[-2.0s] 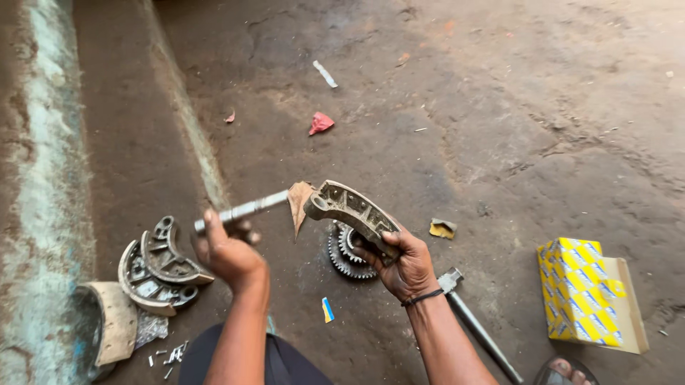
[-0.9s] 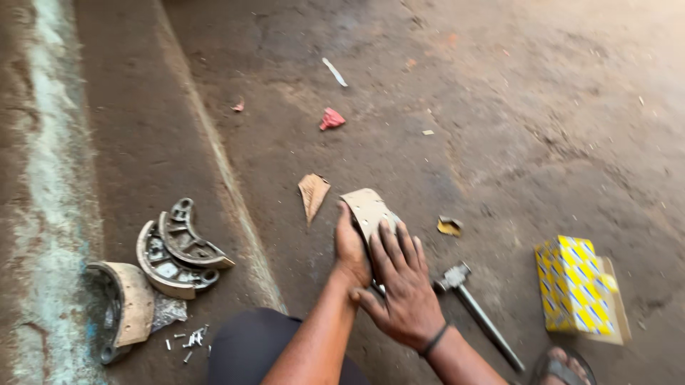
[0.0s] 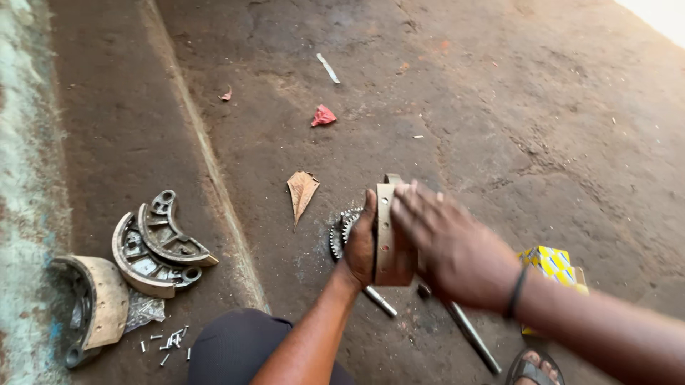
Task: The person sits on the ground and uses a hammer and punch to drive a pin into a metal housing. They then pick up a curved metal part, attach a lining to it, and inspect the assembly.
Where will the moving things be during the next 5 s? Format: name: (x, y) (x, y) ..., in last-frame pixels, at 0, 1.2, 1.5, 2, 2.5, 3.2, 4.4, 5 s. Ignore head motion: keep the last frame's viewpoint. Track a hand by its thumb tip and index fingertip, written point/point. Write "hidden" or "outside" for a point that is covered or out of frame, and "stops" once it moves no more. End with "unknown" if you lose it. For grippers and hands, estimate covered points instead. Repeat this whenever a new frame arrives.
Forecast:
curved brake shoe with lining: (393, 233) (392, 244) (395, 254) (395, 245) (395, 243) (394, 225) (399, 195) (409, 174)
left hand: (368, 194)/(419, 201) (380, 206)/(414, 218) (383, 212)/(419, 224) (373, 204)/(407, 212) (368, 213)/(408, 222) (394, 221)/(387, 229) (352, 206)/(337, 204) outside
right hand: (410, 261)/(397, 206) (410, 349)/(380, 298) (406, 347)/(391, 260) (403, 371)/(378, 296) (379, 351)/(385, 253) (410, 219)/(385, 225) (405, 188)/(407, 213) (417, 175)/(406, 186)

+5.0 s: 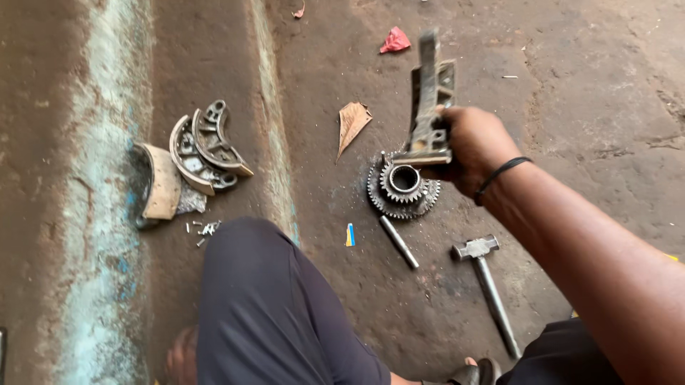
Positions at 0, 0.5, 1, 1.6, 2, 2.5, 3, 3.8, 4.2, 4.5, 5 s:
curved brake shoe with lining: (431, 105) (422, 121) (420, 103) (426, 133) (420, 133) (404, 146) (389, 146) (418, 201) (372, 164) (423, 190) (365, 163)
left hand: (215, 322)/(207, 309) (208, 316)/(200, 312) (210, 303)/(203, 307) (165, 312)/(169, 321) (364, 157)/(359, 157) (392, 141)/(435, 143) (377, 128)/(412, 136) (409, 151)/(444, 165) (360, 153)/(394, 144) (411, 158)/(433, 182) (345, 136)/(373, 130)
right hand: (441, 107)/(425, 119) (430, 117)/(423, 136) (427, 101)/(419, 121) (428, 130)/(424, 137) (429, 135)/(424, 145) (388, 186)/(406, 133) (369, 257)/(371, 195) (407, 140)/(416, 123) (380, 192)/(388, 152) (423, 119)/(409, 138) (351, 233)/(370, 178)

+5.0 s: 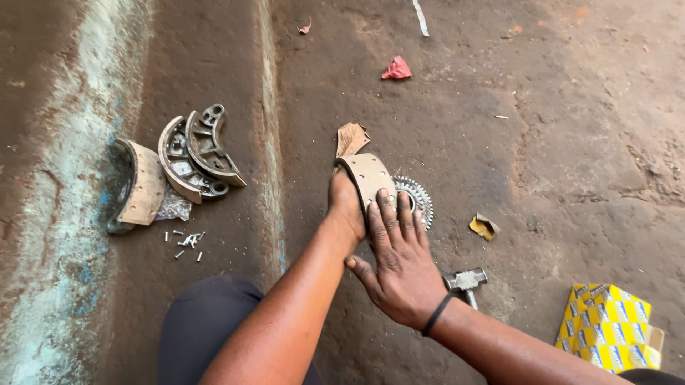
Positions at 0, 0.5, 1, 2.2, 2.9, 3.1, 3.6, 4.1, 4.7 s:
curved brake shoe with lining: (371, 187) (403, 231) (437, 226) (412, 202) (368, 171) (294, 166) (133, 301) (131, 307) (131, 307)
curved brake shoe with lining: (140, 184) (140, 184) (140, 184) (140, 184) (140, 184) (140, 184) (140, 184) (139, 173) (202, 151)
left hand: (349, 157)/(380, 153) (411, 172)/(440, 189) (429, 197)/(454, 213) (402, 164)/(391, 167) (368, 158)/(361, 168) (311, 155)/(303, 151) (162, 300)/(94, 307) (165, 184)/(110, 186) (200, 157)/(214, 158)
right hand: (356, 259)/(381, 204) (395, 206)/(409, 153) (470, 146)/(466, 151) (424, 164)/(416, 178) (386, 209)/(391, 226) (387, 222)/(404, 208) (416, 213)/(434, 191) (416, 192)/(430, 188) (415, 170)/(418, 169)

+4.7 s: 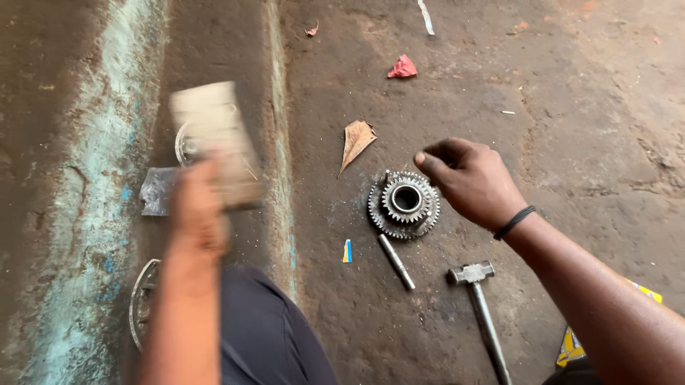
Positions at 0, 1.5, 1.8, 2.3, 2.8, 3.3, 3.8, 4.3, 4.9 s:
curved brake shoe with lining: (217, 144) (417, 161) (411, 184) (411, 180) (379, 157) (338, 159) (310, 149) (275, 140) (258, 134)
left hand: (216, 150)/(229, 151) (350, 141)/(425, 161) (355, 144)/(423, 162) (362, 145)/(426, 152) (338, 145)/(397, 150) (291, 129)/(372, 130) (276, 125)/(356, 129) (259, 123)/(321, 130) (246, 119)/(308, 129)
right hand: (420, 159)/(424, 160) (389, 246)/(383, 189) (404, 195)/(417, 145) (401, 184)/(422, 122) (370, 216)/(363, 168) (346, 194)/(351, 141) (340, 214)/(324, 178) (300, 187)/(287, 163) (283, 192)/(271, 156)

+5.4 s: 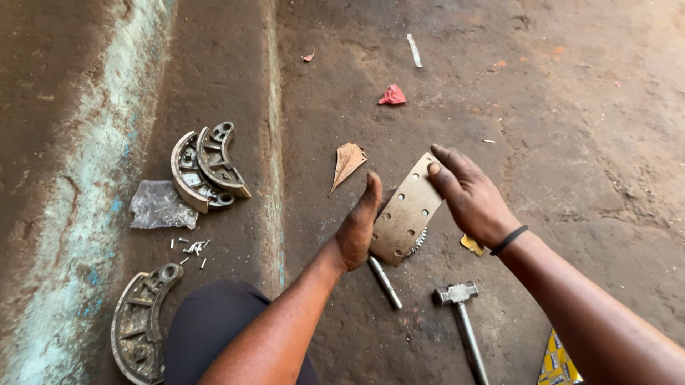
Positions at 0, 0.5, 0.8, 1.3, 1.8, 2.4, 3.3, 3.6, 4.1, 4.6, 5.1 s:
curved brake shoe with lining: (407, 210) (352, 185) (289, 170) (174, 248) (169, 254) (184, 292) stops
curved brake shoe with lining: (188, 178) (188, 178) (188, 178) (188, 178) (188, 178) (184, 165) (387, 208) (365, 192) (387, 197) (394, 205) (426, 219)
left hand: (368, 177)/(399, 177) (322, 147)/(379, 152) (299, 195)/(301, 183) (173, 262)/(154, 244) (176, 258)/(166, 245) (167, 172)/(155, 173) (371, 176)/(398, 200) (344, 167)/(382, 177) (371, 170)/(413, 183) (379, 169)/(422, 181) (401, 178)/(440, 190)
right hand: (433, 169)/(438, 144) (365, 204)/(367, 161) (382, 184)/(398, 167) (367, 195)/(377, 171) (359, 195)/(367, 173) (402, 204)/(415, 197) (403, 187)/(406, 173) (347, 262)/(359, 198) (363, 284)/(361, 211) (374, 274)/(377, 195) (421, 232)/(427, 191)

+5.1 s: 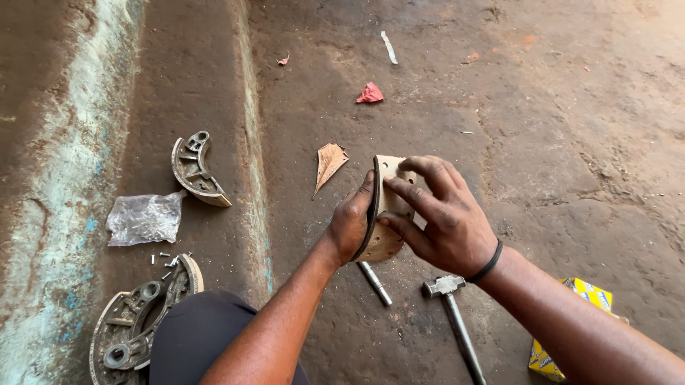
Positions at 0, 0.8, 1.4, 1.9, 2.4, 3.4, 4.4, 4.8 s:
curved brake shoe with lining: (387, 209) (411, 236) (433, 221) (452, 246) (469, 212) (531, 220) (652, 282) outside
left hand: (369, 172)/(408, 181) (406, 191)/(427, 211) (425, 188)/(428, 201) (454, 202)/(470, 222) (470, 208)/(457, 214) (538, 224)/(512, 224) (654, 244)/(642, 268) outside
right hand: (388, 222)/(389, 182) (430, 239)/(430, 207) (454, 232)/(453, 207) (526, 236)/(491, 223) (596, 277)/(516, 228) (600, 305)/(565, 281) outside outside

